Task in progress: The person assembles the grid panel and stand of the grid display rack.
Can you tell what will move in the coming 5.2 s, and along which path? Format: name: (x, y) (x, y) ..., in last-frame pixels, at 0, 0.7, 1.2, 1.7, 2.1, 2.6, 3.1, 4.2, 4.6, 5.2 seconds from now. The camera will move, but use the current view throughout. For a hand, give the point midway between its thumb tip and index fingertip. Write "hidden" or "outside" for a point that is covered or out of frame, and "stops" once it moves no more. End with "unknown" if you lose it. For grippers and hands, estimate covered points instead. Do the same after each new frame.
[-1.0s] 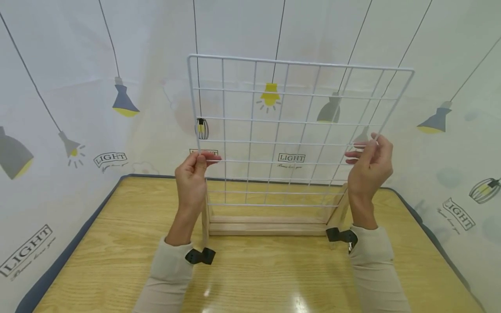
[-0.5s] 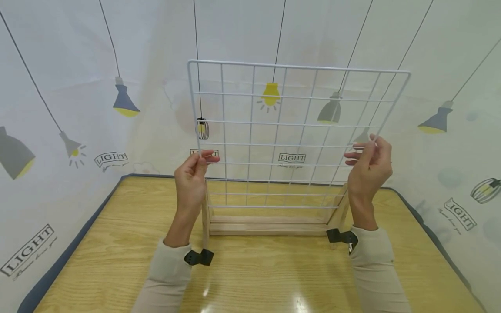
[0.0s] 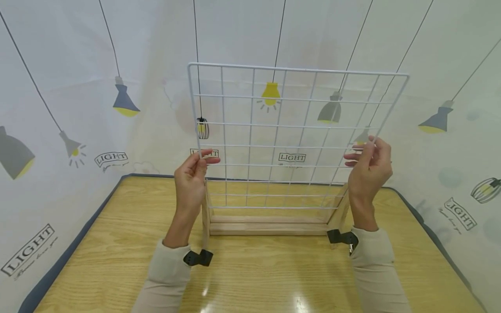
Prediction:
white wire grid panel: (283, 155) (281, 158) (282, 161) (281, 164) (281, 164) (281, 165) (281, 166) (280, 170) stops
left hand: (213, 154) (213, 158) (213, 160) (213, 163) (214, 162) (213, 163) (213, 164) (213, 168) stops
right hand: (362, 141) (361, 144) (359, 147) (358, 149) (358, 150) (357, 152) (357, 153) (354, 156) stops

